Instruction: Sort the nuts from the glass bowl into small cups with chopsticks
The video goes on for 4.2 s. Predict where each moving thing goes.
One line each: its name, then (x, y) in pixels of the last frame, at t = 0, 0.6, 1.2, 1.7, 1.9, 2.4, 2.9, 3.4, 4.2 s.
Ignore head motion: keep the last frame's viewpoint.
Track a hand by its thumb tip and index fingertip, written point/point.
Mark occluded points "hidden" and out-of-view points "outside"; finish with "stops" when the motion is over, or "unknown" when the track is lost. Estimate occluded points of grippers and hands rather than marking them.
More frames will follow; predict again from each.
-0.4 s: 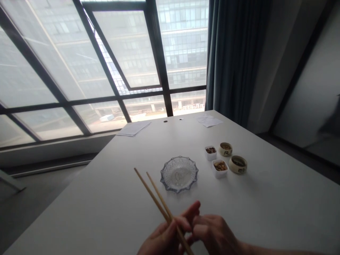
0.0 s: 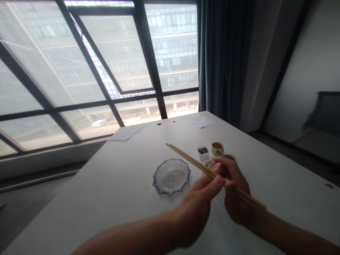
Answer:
pair of wooden chopsticks: (212, 175) (247, 152) (229, 161) (223, 167) (223, 168) (209, 183) (217, 177) (231, 180) (228, 176)
small square plastic cup: (203, 153) (202, 153) (169, 158) (168, 165) (166, 162) (179, 171) (167, 166) (166, 164) (176, 156)
left hand: (221, 179)/(227, 166) (201, 151)/(200, 147) (169, 163)/(173, 155) (168, 169)/(173, 162) (166, 165)/(169, 157) (177, 173)/(181, 163) (167, 168)/(171, 160) (160, 165)/(174, 167) (174, 158)/(177, 149)
right hand: (228, 180)/(212, 161) (266, 145)/(246, 151) (247, 153)/(231, 161) (239, 157)/(225, 166) (236, 160)/(226, 166) (210, 182)/(204, 185) (224, 173)/(212, 177) (232, 166)/(224, 176) (227, 162)/(224, 173)

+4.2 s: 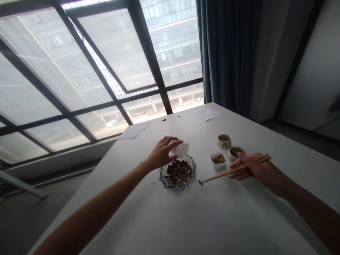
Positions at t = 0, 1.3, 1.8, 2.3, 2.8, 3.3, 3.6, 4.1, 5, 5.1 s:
pair of wooden chopsticks: (236, 169) (268, 138) (271, 137) (269, 140) (267, 140) (270, 137) (274, 136) (271, 136) (264, 138) (263, 138)
small square plastic cup: (180, 150) (208, 145) stops
beige ceramic cup with black lettering: (224, 142) (223, 141) (216, 130) (176, 154) (181, 145) (219, 132) (223, 138) stops
left hand: (179, 152)/(181, 144) (217, 138)/(216, 134) (217, 131)/(217, 127) (177, 159)/(181, 152) (181, 148)/(182, 140) (218, 132)/(217, 128) (222, 137)/(221, 134) unknown
right hand: (234, 155)/(232, 166) (294, 131)/(273, 137) (296, 132)/(276, 135) (294, 135)/(274, 138) (290, 135)/(271, 138) (298, 130)/(277, 136) (304, 128)/(281, 134) (299, 129)/(278, 135) (287, 130)/(269, 136) (286, 131)/(269, 136)

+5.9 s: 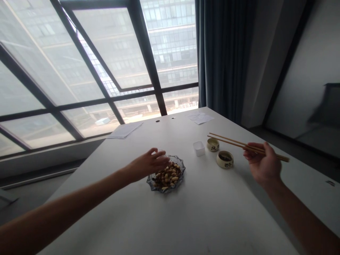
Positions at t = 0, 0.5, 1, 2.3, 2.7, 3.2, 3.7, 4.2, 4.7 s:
pair of wooden chopsticks: (246, 147) (246, 146) (250, 144) (220, 166) (184, 169) (193, 171) (207, 174) (195, 187) (196, 188)
small square plastic cup: (161, 162) (191, 158) (206, 163) stops
beige ceramic cup with black lettering: (225, 160) (225, 160) (225, 160) (172, 160) (165, 165) (160, 164) (161, 162) (169, 166) (164, 166)
left hand: (153, 163)/(171, 165) (189, 159)/(189, 152) (204, 160)/(203, 154) (176, 163)/(177, 152) (168, 171)/(170, 157) (156, 167)/(168, 160) (164, 166)/(168, 158) (165, 173)/(174, 161) (159, 170)/(170, 162)
right hand: (262, 142)/(250, 145) (263, 143)/(251, 145) (269, 137)/(255, 143) (230, 157)/(217, 163) (180, 168)/(176, 170) (191, 165)/(185, 169) (212, 166)/(201, 173) (191, 188)/(181, 185) (193, 184)/(183, 190)

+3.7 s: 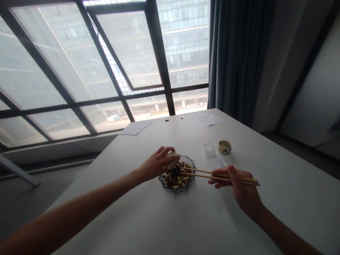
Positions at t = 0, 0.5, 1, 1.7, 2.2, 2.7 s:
pair of wooden chopsticks: (221, 176) (208, 188) (209, 189) (210, 190) (254, 168) (285, 148)
beige ceramic cup with black lettering: (171, 161) (179, 165) (174, 164) (171, 161) (176, 154) hidden
left hand: (174, 165)/(178, 157) (174, 172)/(184, 161) (169, 168)/(181, 162) (171, 164)/(173, 154) (180, 157)/(180, 147) unknown
right hand: (227, 168)/(214, 175) (204, 189)/(194, 185) (206, 185)/(195, 190) (211, 185)/(199, 187) (278, 165)/(248, 162) (311, 145)/(283, 144)

